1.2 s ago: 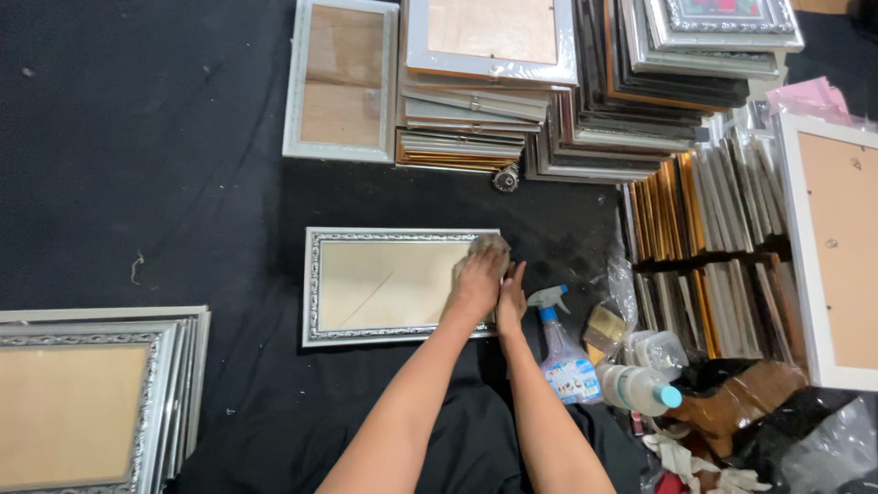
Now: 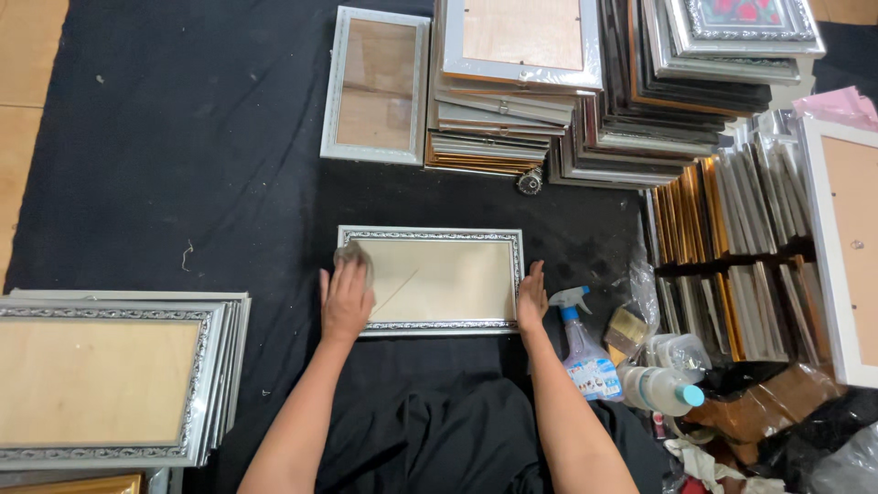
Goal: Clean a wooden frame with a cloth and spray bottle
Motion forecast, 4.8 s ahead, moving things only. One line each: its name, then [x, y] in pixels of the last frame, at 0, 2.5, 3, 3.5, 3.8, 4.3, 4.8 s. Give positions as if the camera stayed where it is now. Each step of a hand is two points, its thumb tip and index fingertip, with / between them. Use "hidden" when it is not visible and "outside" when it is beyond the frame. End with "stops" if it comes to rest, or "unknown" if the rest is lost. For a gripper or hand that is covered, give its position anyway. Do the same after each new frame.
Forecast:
ornate silver picture frame: [429, 281] [424, 271] [422, 272] [424, 272] [424, 271] [425, 272] [428, 257]
grey-beige cleaning cloth: [353, 258] [343, 253] [483, 258] [515, 262] [490, 268] [324, 266] [340, 246]
left hand: [371, 286]/[366, 264] [360, 276]/[351, 251] [485, 279]/[491, 257] [519, 278]/[529, 264] [494, 295]/[501, 281] [343, 286]/[339, 272] [366, 265]/[347, 244]
right hand: [527, 272]/[540, 258] [531, 276]/[532, 257] [537, 289]/[533, 269] [539, 270]/[546, 256] [540, 268]/[544, 253] [541, 282]/[543, 264] [516, 272]/[522, 256]

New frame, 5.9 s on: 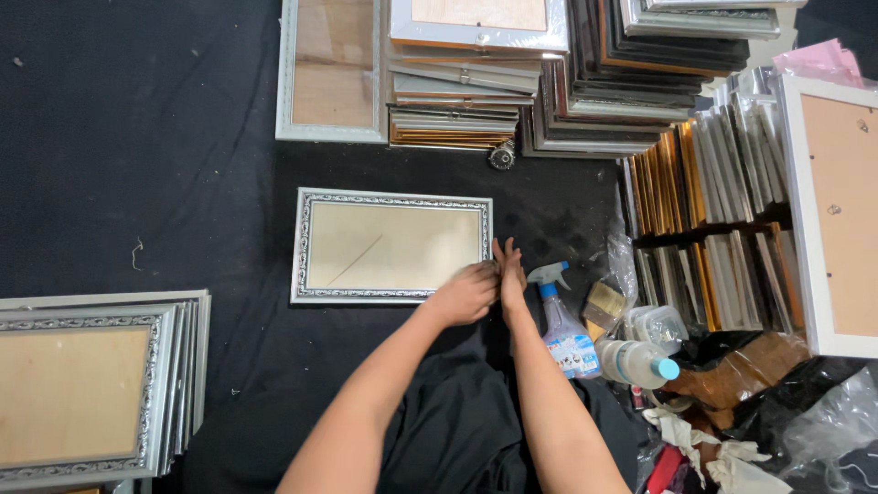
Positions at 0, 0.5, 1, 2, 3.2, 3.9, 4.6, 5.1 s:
grey-beige cleaning cloth: [487, 272] [385, 262] [300, 264] [413, 290] [381, 282] [297, 267] [297, 224] [305, 226]
left hand: [493, 305]/[497, 290] [398, 294]/[402, 276] [329, 283]/[313, 268] [401, 321]/[414, 308] [371, 317]/[386, 299] [310, 293]/[302, 266] [314, 251]/[303, 224] [321, 252]/[310, 227]
right hand: [513, 251]/[494, 236] [505, 247]/[498, 235] [519, 258]/[520, 241] [499, 251]/[500, 234] [498, 249]/[499, 233] [493, 252]/[495, 233] stops

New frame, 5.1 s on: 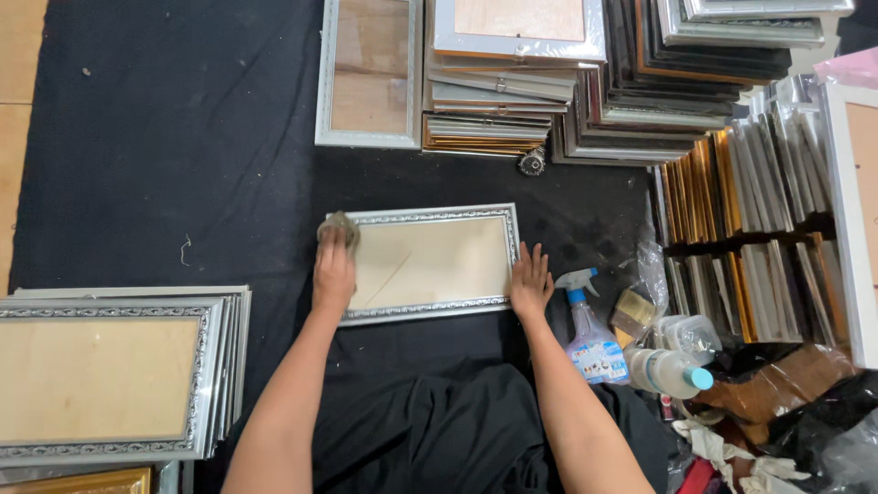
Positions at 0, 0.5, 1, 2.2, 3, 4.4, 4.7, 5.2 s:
ornate silver picture frame: [425, 263] [424, 260] [422, 258] [422, 258] [427, 263] [448, 277] [443, 281] [449, 291]
grey-beige cleaning cloth: [339, 229] [345, 264] [417, 235] [513, 206] [518, 278] [422, 287] [396, 305] [469, 309]
left hand: [353, 255]/[344, 230] [363, 285]/[347, 259] [431, 257]/[428, 235] [348, 267]/[331, 246] [327, 223]/[330, 232] [319, 244]/[320, 262] [280, 258]/[317, 270] [319, 249]/[325, 273]
right hand: [519, 261]/[522, 241] [517, 262]/[520, 241] [517, 262]/[522, 242] [496, 231]/[502, 210] [527, 258]/[540, 250] [420, 263]/[416, 241] [350, 274]/[349, 255] [463, 284]/[465, 257]

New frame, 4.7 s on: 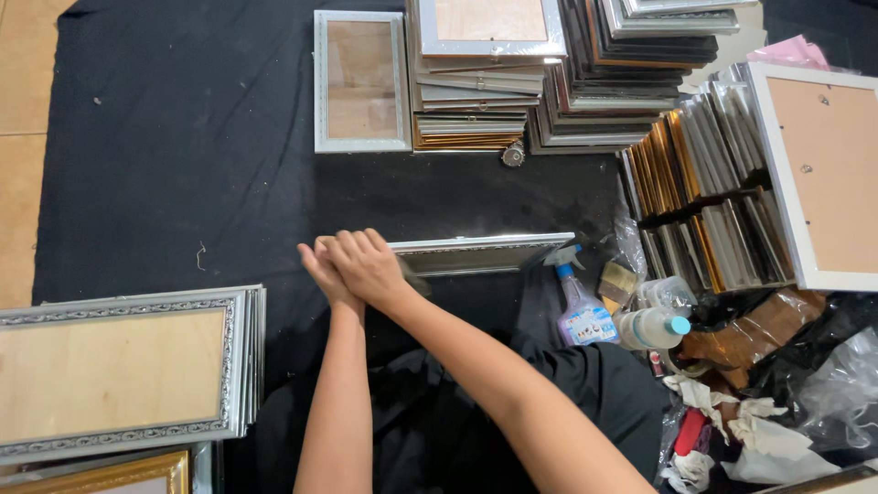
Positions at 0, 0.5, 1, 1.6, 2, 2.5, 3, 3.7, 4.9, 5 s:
ornate silver picture frame: [447, 255] [453, 264] [455, 263] [461, 267] [459, 263] stops
grey-beige cleaning cloth: [409, 277] [473, 276] [474, 283] [478, 285] [406, 292] [481, 284] [521, 276] [489, 266] [399, 260] [388, 260]
left hand: [303, 243]/[335, 253] [336, 234]/[342, 256] [341, 239]/[348, 256] [342, 244]/[352, 258] [341, 243]/[351, 256] [340, 244]/[351, 258] [340, 239]/[351, 252] [342, 242]/[353, 257] [302, 253]/[352, 264] [303, 251]/[349, 265]
right hand: [366, 252]/[364, 235] [465, 255]/[466, 230] [485, 255]/[482, 233] [403, 257]/[397, 242] [388, 266]/[377, 249] [409, 262]/[400, 247] [541, 245]/[538, 232] [457, 258]/[458, 257] [374, 265]/[360, 253] [356, 266]/[346, 252]

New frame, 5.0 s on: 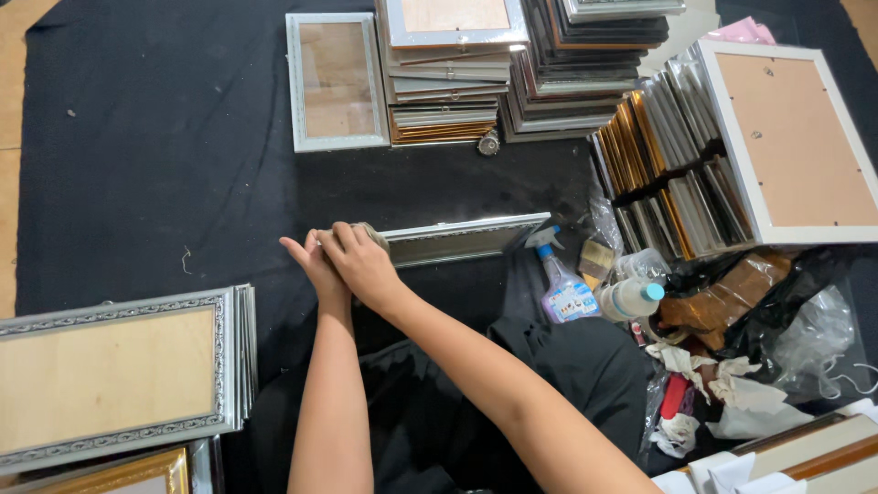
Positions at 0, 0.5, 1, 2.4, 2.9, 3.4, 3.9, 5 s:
ornate silver picture frame: [431, 240] [430, 247] [431, 239] [434, 237] [433, 229] [436, 232] [435, 233] [475, 201]
grey-beige cleaning cloth: [368, 239] [494, 237] [500, 218] [533, 235] [525, 237] [512, 244] [501, 255] [521, 219]
left hand: [283, 234]/[330, 247] [319, 232]/[329, 240] [474, 223]/[462, 221] [481, 227]/[461, 224] [481, 218]/[460, 215] [483, 223]/[462, 219] [482, 223]/[462, 219] [468, 193]/[448, 198]
right hand: [336, 246]/[326, 233] [499, 233]/[494, 218] [506, 225]/[503, 210] [543, 226]/[556, 222] [536, 218]/[525, 218] [543, 220]/[519, 219] [533, 220]/[524, 229] [539, 199]/[520, 199]

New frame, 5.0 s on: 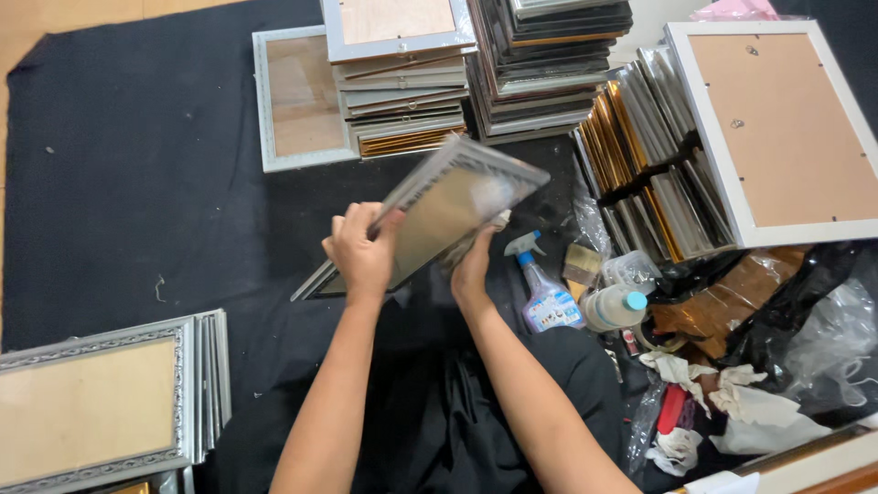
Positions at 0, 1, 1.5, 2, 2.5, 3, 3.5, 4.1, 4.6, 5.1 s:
ornate silver picture frame: [423, 220] [422, 237] [399, 261] [407, 256] [410, 257] [408, 260] [400, 261] [397, 254] stops
grey-beige cleaning cloth: [480, 233] [460, 222] [414, 246] [327, 253] [349, 253] [425, 247] [466, 239] [434, 235] [525, 229] [415, 239]
left hand: [406, 215]/[387, 220] [272, 251]/[257, 226] [317, 282]/[302, 271] [313, 284]/[304, 273] [320, 279]/[311, 275] [324, 281]/[312, 276] [322, 279]/[308, 275] [318, 273]/[303, 264] [317, 275]/[305, 269] [318, 278]/[307, 274]
right hand: [493, 213]/[481, 211] [422, 238]/[449, 241] [387, 257]/[397, 253] [278, 277]/[281, 261] [304, 275]/[301, 260] [380, 259]/[379, 240] [428, 249]/[430, 233] [381, 248]/[382, 233] [549, 198]/[545, 184] [396, 242]/[401, 221]

